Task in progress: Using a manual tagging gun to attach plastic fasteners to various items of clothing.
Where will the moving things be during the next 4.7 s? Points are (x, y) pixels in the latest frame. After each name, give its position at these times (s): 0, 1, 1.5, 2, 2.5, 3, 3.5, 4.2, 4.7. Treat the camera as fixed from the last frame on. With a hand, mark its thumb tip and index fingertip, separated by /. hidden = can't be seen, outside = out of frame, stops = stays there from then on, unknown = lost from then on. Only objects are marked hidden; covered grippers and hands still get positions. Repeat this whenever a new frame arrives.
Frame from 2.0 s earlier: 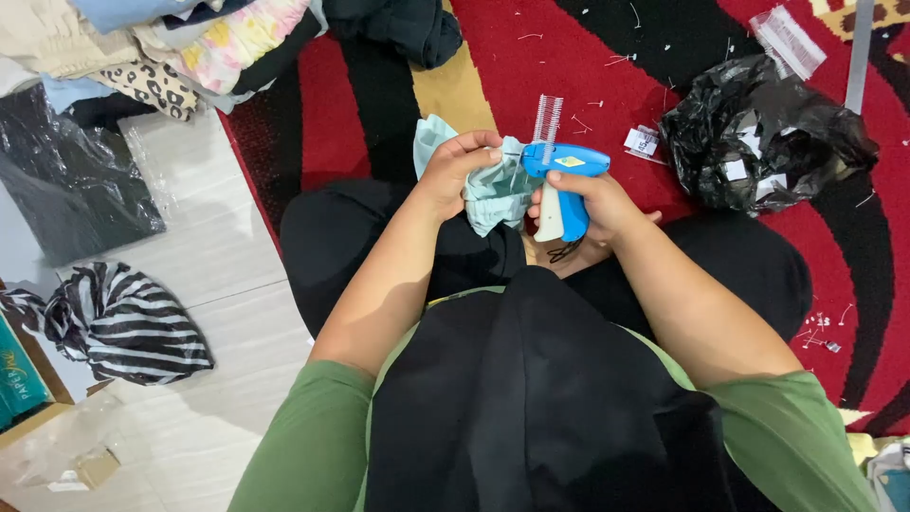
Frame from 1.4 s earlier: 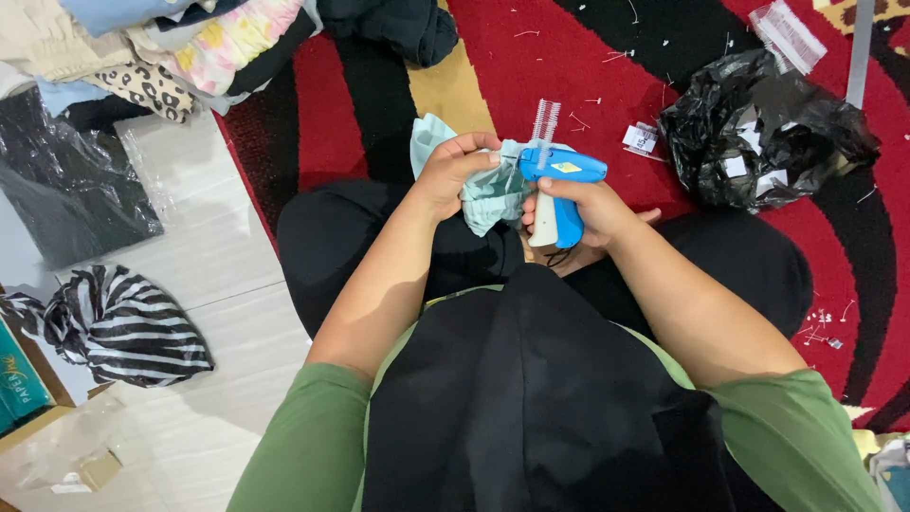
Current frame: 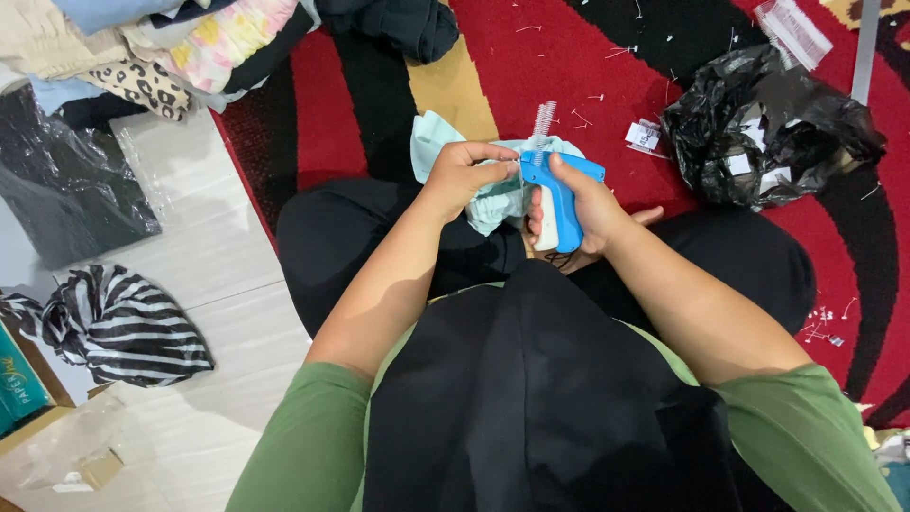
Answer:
blue tagging gun: (559, 188) (651, 103) (631, 148) stops
mint green shorts: (486, 185) (510, 167) (492, 168) (493, 149) (559, 158) (546, 196) (556, 212) (490, 196) (487, 197)
left hand: (513, 173)/(512, 157) (488, 121)/(482, 117) (504, 189)/(515, 143) (403, 121)/(399, 102) (398, 193)/(421, 197) (422, 189)/(352, 146) (343, 205)/(352, 181) (440, 164)/(467, 143) (437, 174)/(471, 139)
right hand: (551, 150)/(533, 197) (615, 120)/(657, 102) (538, 179)/(534, 141) (611, 148)/(566, 152) (752, 131)/(710, 121) (698, 189)/(777, 167) (740, 243)/(775, 214) (548, 182)/(544, 164) (541, 173)/(540, 166)

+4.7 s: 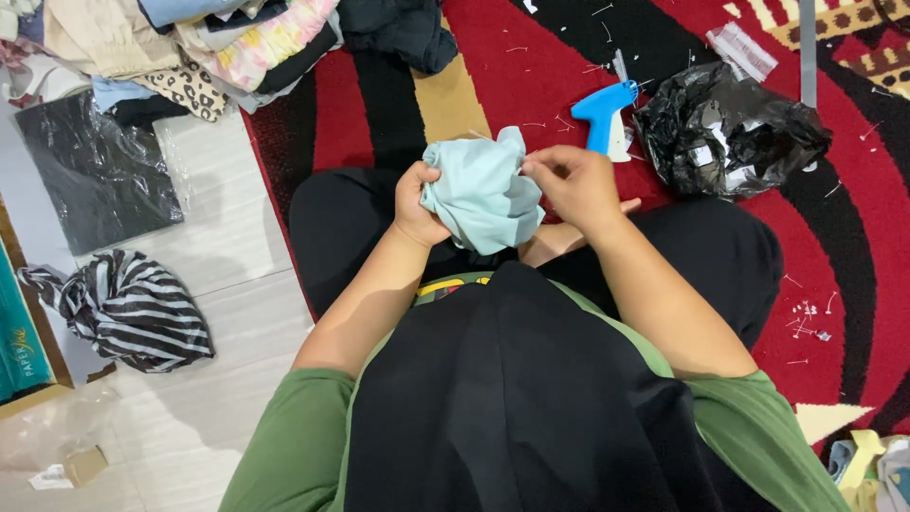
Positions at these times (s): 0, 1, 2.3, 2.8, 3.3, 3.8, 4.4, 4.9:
mint green shorts: (483, 192) (526, 217) (499, 135) (496, 75) (491, 102) (495, 111) (465, 74) outside
left hand: (440, 169)/(469, 143) (460, 248)/(475, 215) (439, 79)/(459, 46) (460, 179)/(477, 159) (452, 136)/(423, 110) (460, 129)/(437, 134) (411, 119)/(445, 125) (420, 119)/(455, 135)
right hand: (531, 170)/(530, 164) (590, 196)/(582, 178) (565, 87)/(557, 53) (573, 160)/(555, 136) (540, 128)/(562, 71) (527, 113)/(551, 111) (478, 7)/outside (364, 32)/outside

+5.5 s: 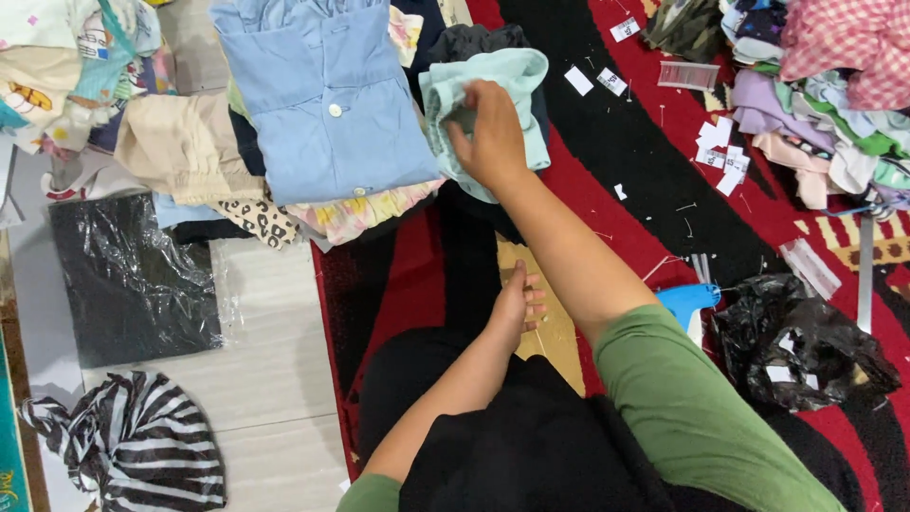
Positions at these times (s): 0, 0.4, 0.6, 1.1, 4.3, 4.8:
mint green shorts: (486, 117) (432, 211) stops
yellow daisy-print shirt: hidden hidden hidden hidden (874, 140) (889, 258)
bundle of white, pale blue and neon clothes: hidden hidden hidden hidden (817, 211) (731, 169)
pink garment: hidden hidden hidden hidden (820, 41) (617, 297)
left hand: (516, 261)/(541, 278) (535, 275)/(551, 289) (538, 284)/(549, 291) (506, 288)/(517, 289) unknown
right hand: (450, 126)/(464, 86) (425, 124)/(434, 74) (423, 129)/(426, 79) (438, 169)/(434, 132) (815, 277)/(828, 268) (832, 353)/(866, 335)

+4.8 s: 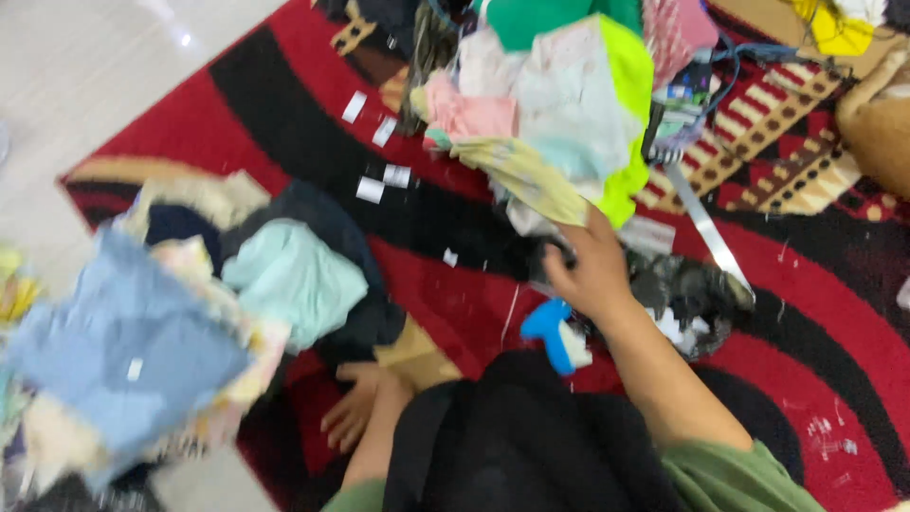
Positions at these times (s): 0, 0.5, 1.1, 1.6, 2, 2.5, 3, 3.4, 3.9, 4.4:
yellow daisy-print shirt: (526, 174) (500, 450) (495, 443) (496, 414) (471, 406) (431, 451) (386, 474) (406, 446) (417, 423) (345, 385)
left hand: (346, 357)/(330, 414) (476, 445)/(453, 376) (435, 491)/(441, 456) (413, 459)/(409, 436) (298, 481)/(293, 463) (268, 508)/(265, 504) (361, 456)/(363, 440) (364, 469)/(367, 460) (272, 499)/(223, 497) (131, 450)/(141, 414)
right hand: (547, 244)/(551, 223) (516, 455)/(531, 420) (530, 447)/(525, 402) (576, 406)/(592, 400) (625, 358)/(635, 358) (590, 339)/(599, 335) outside/(387, 446) (456, 397)/(437, 399) (543, 315)/(528, 311) (442, 318)/(413, 310)

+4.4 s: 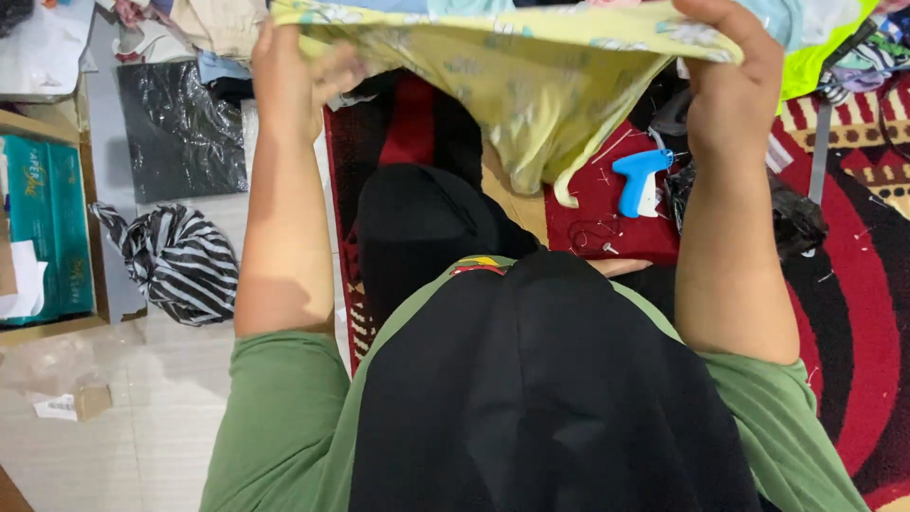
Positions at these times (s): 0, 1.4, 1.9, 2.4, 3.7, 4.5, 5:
yellow daisy-print shirt: (526, 78) (456, 202) (516, 149) (383, 257) (459, 151) (505, 155) (529, 185)
left hand: (290, 23)/(301, 2) (360, 264)/(348, 278) (283, 209)/(293, 200) (223, 184)/(186, 153) (353, 144)/(342, 108) (484, 197)/(496, 170) (504, 166)/(499, 188)
right hand: (694, 46)/(686, 9) (614, 238)/(602, 223) (759, 152)/(736, 137) (885, 162)/(852, 128) (545, 210)/(549, 209) (550, 186)/(534, 184) (593, 201)/(576, 188)

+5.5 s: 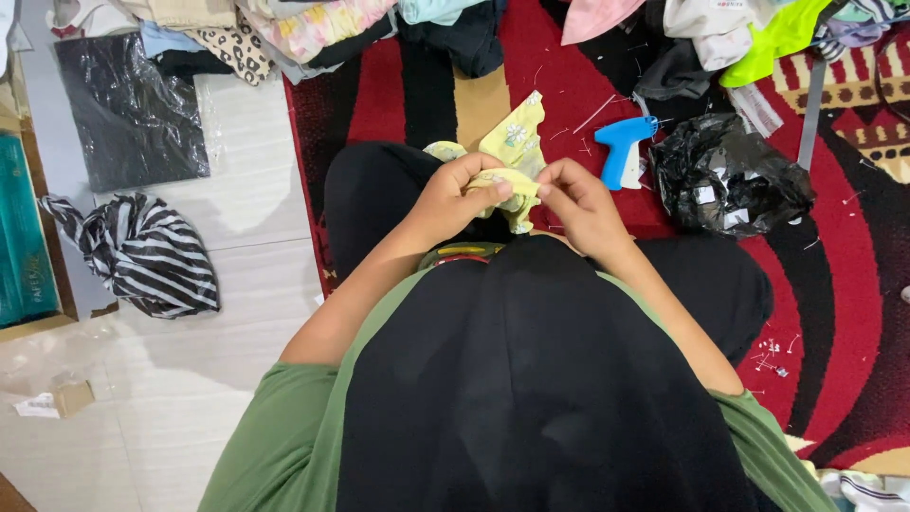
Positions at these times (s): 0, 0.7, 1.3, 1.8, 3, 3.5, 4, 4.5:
yellow daisy-print shirt: (509, 168) (511, 166) (511, 172) (511, 171) (532, 171) stops
left hand: (507, 186)/(508, 184) (501, 196)/(507, 181) (469, 176)/(478, 164) (462, 187)/(469, 184) (483, 146)/(504, 151) (490, 139)/(503, 150) stops
right hand: (542, 189)/(535, 187) (525, 196)/(519, 183) (543, 190)/(545, 173) (603, 201)/(590, 186) (767, 206)/(764, 198) (652, 225)/(642, 214) (661, 177)/(646, 170) (641, 183)/(645, 172)

